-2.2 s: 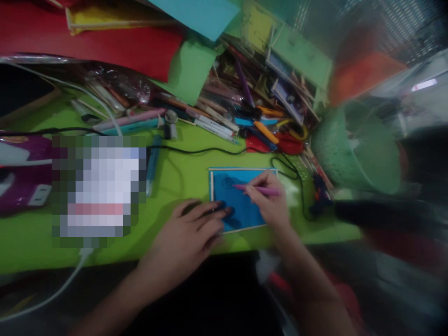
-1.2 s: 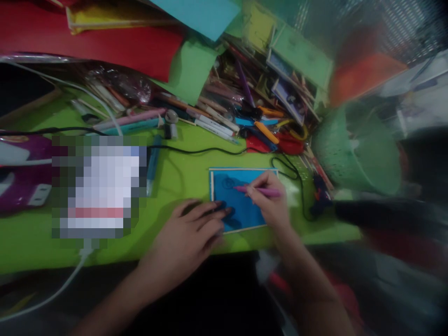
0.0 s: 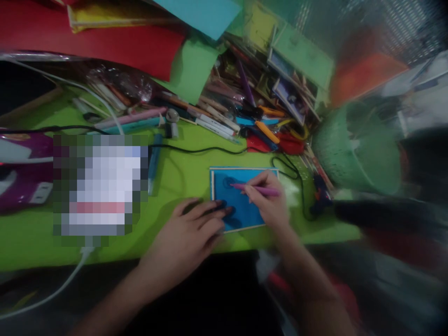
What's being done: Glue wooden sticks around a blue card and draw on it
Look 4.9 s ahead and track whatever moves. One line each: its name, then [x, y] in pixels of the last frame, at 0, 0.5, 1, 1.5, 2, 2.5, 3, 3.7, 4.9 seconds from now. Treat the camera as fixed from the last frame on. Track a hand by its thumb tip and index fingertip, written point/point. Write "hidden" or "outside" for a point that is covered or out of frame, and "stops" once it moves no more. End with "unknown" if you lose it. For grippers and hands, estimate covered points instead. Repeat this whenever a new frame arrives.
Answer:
purple pen: [255, 189] [254, 189] [252, 190] [251, 188] [252, 187] [253, 188] [269, 186] [301, 180] [308, 192]
left hand: [223, 231]/[224, 230] [223, 231]/[223, 230] [224, 231]/[223, 231] [225, 231]/[223, 230] [225, 231]/[223, 230] [225, 231]/[223, 230] [223, 231]/[224, 229] [220, 224]/[218, 222] [199, 201]/[204, 188]
right hand: [245, 185]/[252, 189] [243, 186]/[251, 189] [241, 186]/[249, 189] [240, 185]/[248, 187] [241, 184]/[249, 188] [242, 183]/[250, 187] [259, 180]/[264, 185] [321, 177]/[303, 181] [330, 189]/[310, 191]

